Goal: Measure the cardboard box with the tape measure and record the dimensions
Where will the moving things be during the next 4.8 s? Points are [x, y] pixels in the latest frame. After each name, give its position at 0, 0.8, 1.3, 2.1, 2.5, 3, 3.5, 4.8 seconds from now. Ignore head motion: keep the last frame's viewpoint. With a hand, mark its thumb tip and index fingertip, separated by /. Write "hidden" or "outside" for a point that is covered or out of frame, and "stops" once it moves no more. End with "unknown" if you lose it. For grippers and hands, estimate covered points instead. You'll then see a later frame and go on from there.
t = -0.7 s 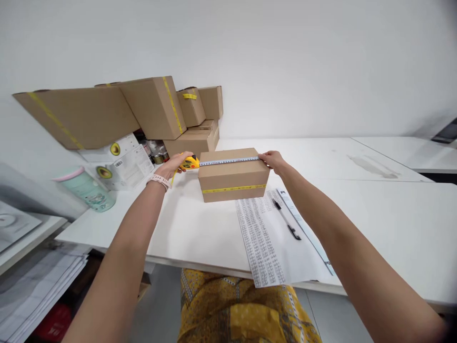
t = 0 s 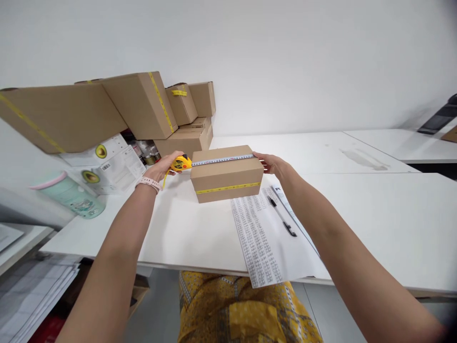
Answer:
yellow tape measure: [182, 164] [209, 223] [237, 199] [242, 199] [203, 205] [187, 180] [230, 200] [239, 212]
cardboard box with yellow tape stripe: [226, 174] [226, 174] [226, 174] [226, 174] [226, 174] [225, 165] [224, 156] [222, 157]
left hand: [185, 153]/[185, 161] [213, 207]/[218, 207] [233, 178]/[241, 190] [238, 177]/[245, 187] [208, 197]/[203, 192] [187, 168]/[188, 172] [233, 189]/[232, 190] [245, 205]/[241, 202]
right hand: [251, 154]/[254, 159] [238, 142]/[244, 148] [229, 146]/[228, 142] [228, 149]/[224, 150] [259, 137]/[255, 138] unknown

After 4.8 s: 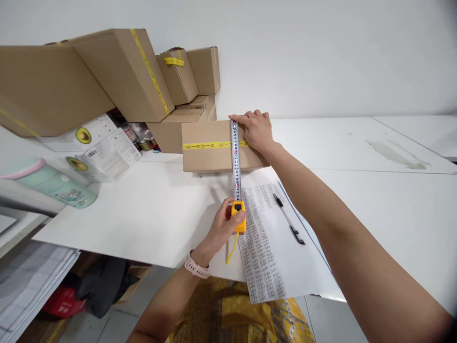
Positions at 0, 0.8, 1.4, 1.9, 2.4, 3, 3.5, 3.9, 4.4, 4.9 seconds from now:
yellow tape measure: [239, 216] [245, 281] [254, 273] [228, 219] stops
cardboard box with yellow tape stripe: [224, 147] [222, 165] stops
clear pen with black cap: [288, 219] [288, 219] [288, 219] [300, 213] [319, 193] [315, 202] [310, 198] stops
left hand: [246, 210]/[242, 203] [254, 299]/[248, 255] [260, 289]/[244, 230] [229, 222]/[230, 205] [290, 238]/[282, 217] [287, 236]/[282, 220] stops
right hand: [241, 120]/[230, 118] [288, 154]/[268, 145] [278, 222]/[276, 224] [293, 194]/[287, 191] [288, 190]/[286, 200] [281, 198]/[287, 201] [278, 199]/[288, 206] stops

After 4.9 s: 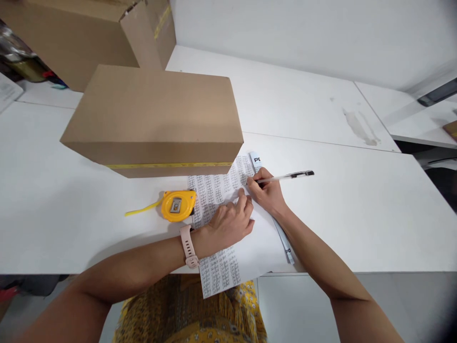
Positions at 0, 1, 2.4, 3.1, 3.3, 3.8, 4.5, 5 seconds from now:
clear pen with black cap: [282, 177] [283, 177] [283, 174] [285, 174] [284, 173] [284, 174] [268, 200] [253, 201]
left hand: [251, 217]/[247, 198] [251, 218]/[248, 197] [250, 218]/[248, 198] [251, 218]/[248, 198] [250, 218]/[248, 198] [250, 218]/[247, 198] [247, 215]/[245, 202] [190, 213]/[183, 192]
right hand: [247, 178]/[257, 185] [249, 179]/[258, 185] [250, 178]/[259, 184] [251, 178]/[260, 183] [251, 178]/[260, 183] [251, 178]/[260, 183] [260, 181]/[248, 177] [277, 175]/[271, 163]

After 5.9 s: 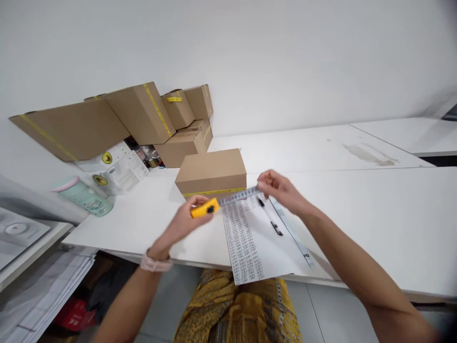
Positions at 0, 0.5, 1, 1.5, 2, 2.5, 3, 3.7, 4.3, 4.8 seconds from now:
yellow tape measure: [206, 209] [159, 166] [172, 165] [171, 166] [202, 229] [225, 204] [199, 205] [170, 180] [213, 222] [219, 228]
cardboard box with yellow tape stripe: [212, 174] [212, 174] [212, 174] [212, 174] [212, 174] [212, 174] [212, 174] [213, 168] stops
left hand: [213, 214]/[208, 202] [164, 157]/[165, 160] [173, 156]/[175, 162] [175, 157]/[175, 164] [186, 208]/[202, 212] [211, 181]/[223, 194] [192, 190]/[202, 193] [167, 172]/[170, 174] [213, 212]/[216, 210] [219, 219]/[222, 215]
right hand: [254, 185]/[258, 185] [239, 157]/[244, 156] [236, 159]/[238, 162] [237, 159]/[241, 161] [217, 149]/[220, 152] [221, 150]/[222, 153] [232, 136]/[231, 144] [231, 143]/[236, 148] [229, 142]/[223, 139] [227, 146]/[214, 141]

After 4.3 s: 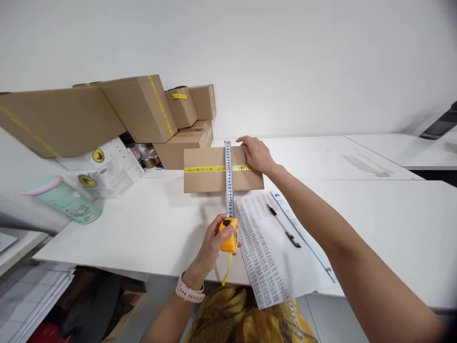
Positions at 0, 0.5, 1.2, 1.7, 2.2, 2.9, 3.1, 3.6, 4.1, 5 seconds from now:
yellow tape measure: [229, 234] [233, 241] [231, 246] [241, 294] [273, 318] [256, 246] [247, 236] [234, 232] stops
cardboard box with yellow tape stripe: [223, 170] [222, 170] [222, 173] [220, 189] [215, 186] stops
clear pen with black cap: [283, 226] [283, 226] [283, 226] [283, 226] [283, 226] [283, 226] [284, 223] [314, 198] [306, 212] [304, 196]
left hand: [234, 225]/[232, 220] [240, 232]/[238, 226] [238, 242]/[237, 231] [253, 308]/[243, 269] [274, 341]/[267, 282] [257, 253]/[258, 228] [247, 242]/[249, 223] [302, 269]/[291, 230] [294, 266]/[288, 235] [296, 263]/[290, 234]
right hand: [245, 147]/[236, 143] [240, 151]/[226, 144] [240, 156]/[226, 146] [256, 197]/[241, 185] [335, 234]/[323, 242] [276, 215]/[279, 212] [281, 211]/[273, 207] [295, 191]/[292, 201] [276, 203]/[281, 207] [282, 200]/[286, 207]

